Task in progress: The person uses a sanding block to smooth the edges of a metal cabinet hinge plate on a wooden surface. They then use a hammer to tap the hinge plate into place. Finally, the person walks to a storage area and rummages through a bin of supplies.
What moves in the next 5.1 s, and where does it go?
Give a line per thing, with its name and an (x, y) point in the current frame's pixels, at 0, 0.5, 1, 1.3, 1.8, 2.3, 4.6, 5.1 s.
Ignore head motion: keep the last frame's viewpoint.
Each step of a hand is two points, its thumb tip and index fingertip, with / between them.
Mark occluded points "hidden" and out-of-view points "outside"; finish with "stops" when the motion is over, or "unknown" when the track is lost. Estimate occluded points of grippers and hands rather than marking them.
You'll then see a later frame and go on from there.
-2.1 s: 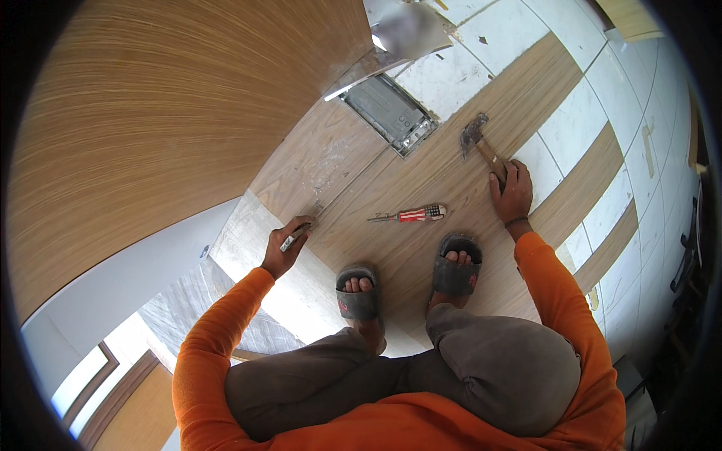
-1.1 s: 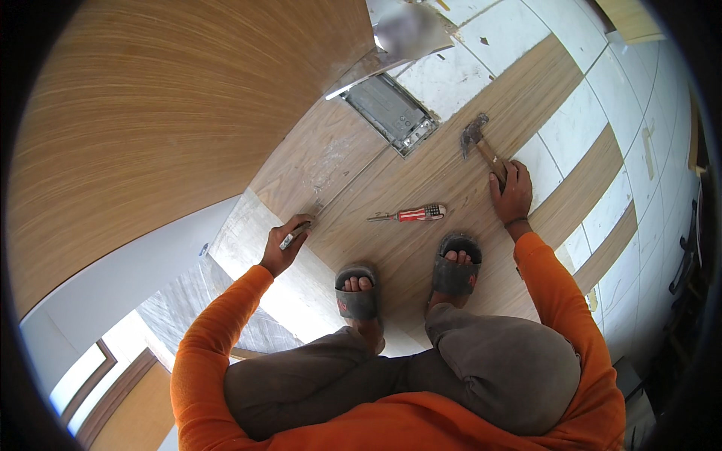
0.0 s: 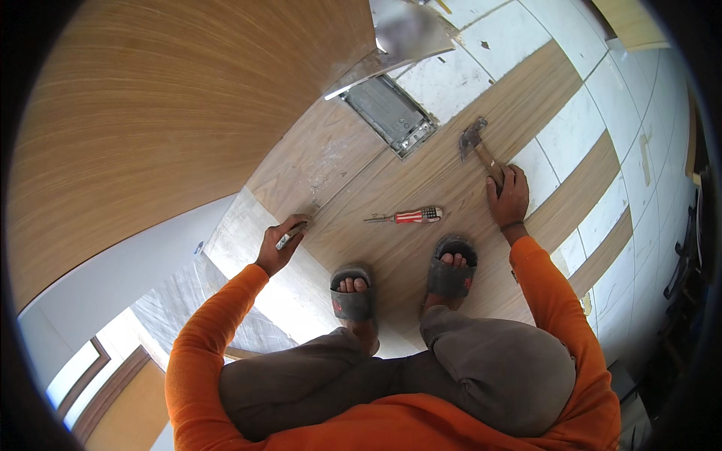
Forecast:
metal try square with red handle: (311, 216) (310, 217) (310, 217) (312, 217) (321, 208) (312, 207) (337, 199) (337, 199)
left hand: (304, 233)/(308, 220) (304, 233)/(307, 220) (304, 233)/(307, 220) (303, 233)/(306, 220) (299, 232)/(299, 220) (271, 222)/(269, 216) (299, 207)/(292, 200) (349, 206)/(348, 193)

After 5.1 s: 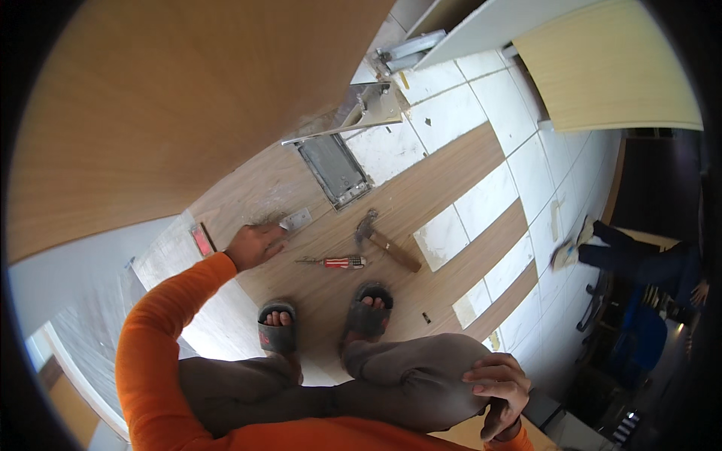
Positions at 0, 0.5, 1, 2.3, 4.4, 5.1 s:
left hand: (283, 247)/(284, 235) (319, 264)/(323, 255) (315, 265)/(330, 247) outside unknown
right hand: (463, 439)/(470, 389) (454, 387)/(464, 367) (477, 360)/(485, 340) (547, 356)/(543, 349) unknown

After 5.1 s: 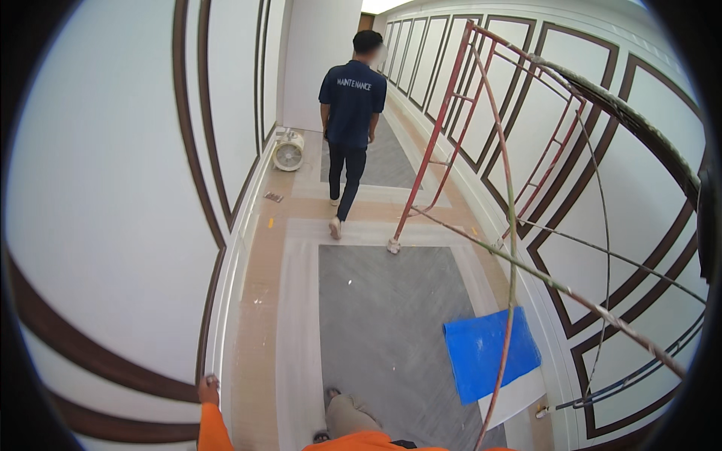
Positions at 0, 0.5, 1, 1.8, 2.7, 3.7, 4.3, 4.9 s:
left hand: (222, 381)/(220, 379) (272, 343)/(273, 345) (272, 204)/(271, 206) (302, 177)/(300, 181) (320, 144)/(320, 148) (283, 121)/(283, 125) (268, 120)/(269, 123) (235, 121)/(236, 123)
right hand: outside (401, 267)/(402, 270) (386, 269)/(387, 275) (375, 144)/(376, 147) (372, 121)/(374, 123) (321, 110)/(322, 111) (277, 103)/(277, 104) (241, 108)/(242, 110)

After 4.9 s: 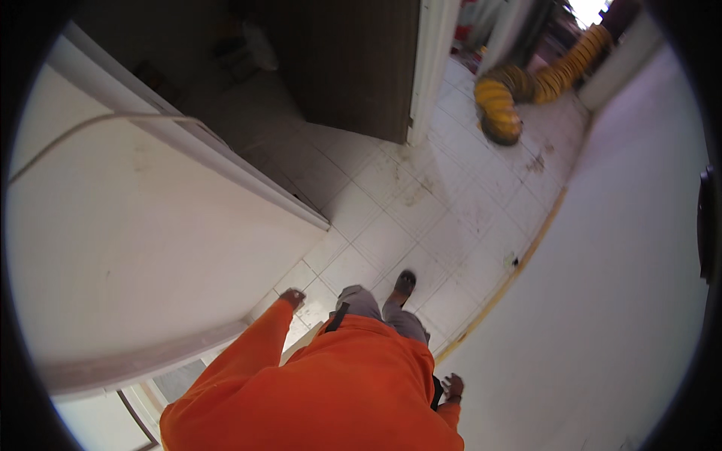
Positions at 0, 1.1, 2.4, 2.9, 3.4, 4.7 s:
left hand: (309, 293)/(308, 292) (437, 121)/(431, 122) (433, 56)/(432, 61) (425, 30)/(425, 36) (405, 16)/(405, 20) outside
right hand: (454, 373)/(452, 371) (541, 211)/(538, 216) (497, 37)/(497, 41) (470, 1)/(469, 3) outside outside

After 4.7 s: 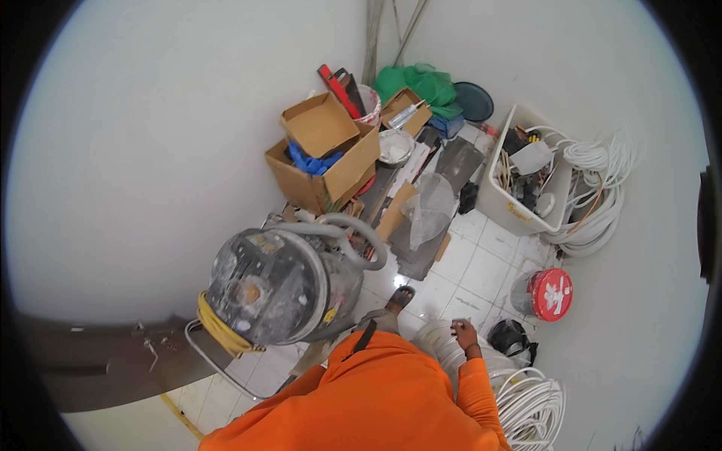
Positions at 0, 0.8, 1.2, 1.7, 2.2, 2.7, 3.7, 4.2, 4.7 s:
left hand: (337, 362)/(337, 357) (386, 323)/(386, 319) (433, 272)/(433, 269) (478, 223)/(473, 222) (501, 248)/(491, 241) (507, 253)/(497, 244) (507, 253)/(497, 249) (505, 246)/(495, 242) (507, 242)/(497, 240)
right hand: (453, 323)/(453, 321) (515, 307)/(514, 307) (552, 291)/(549, 292) (542, 270)/(540, 273) (527, 257)/(529, 255) (524, 264)/(527, 259) (528, 262)/(529, 261) (530, 256)/(531, 253) (531, 256)/(532, 254)

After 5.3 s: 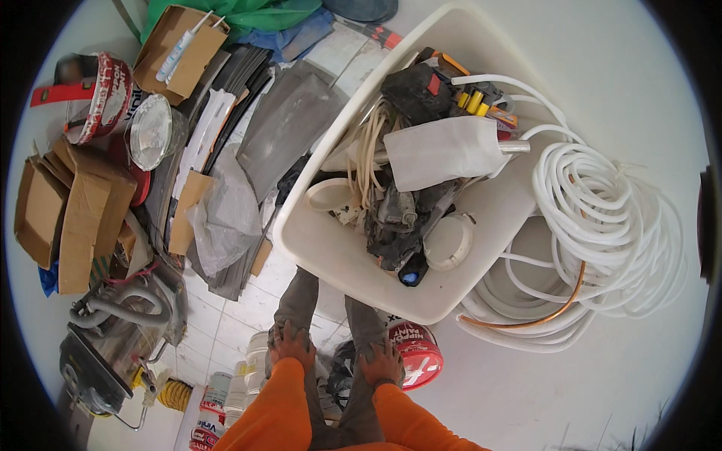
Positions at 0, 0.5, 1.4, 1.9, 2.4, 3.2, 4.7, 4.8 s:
round cream ceiling light fixture: (331, 194) (331, 194) (326, 198) (334, 215) (347, 222) (349, 224) (336, 199) (331, 206)
right hand: (363, 357)/(374, 343) (363, 357)/(375, 343) (338, 201)/(333, 186) (355, 224)/(353, 220) (372, 233)/(377, 226) (373, 235)/(377, 226) (342, 209)/(350, 208) (334, 221)/(339, 214)

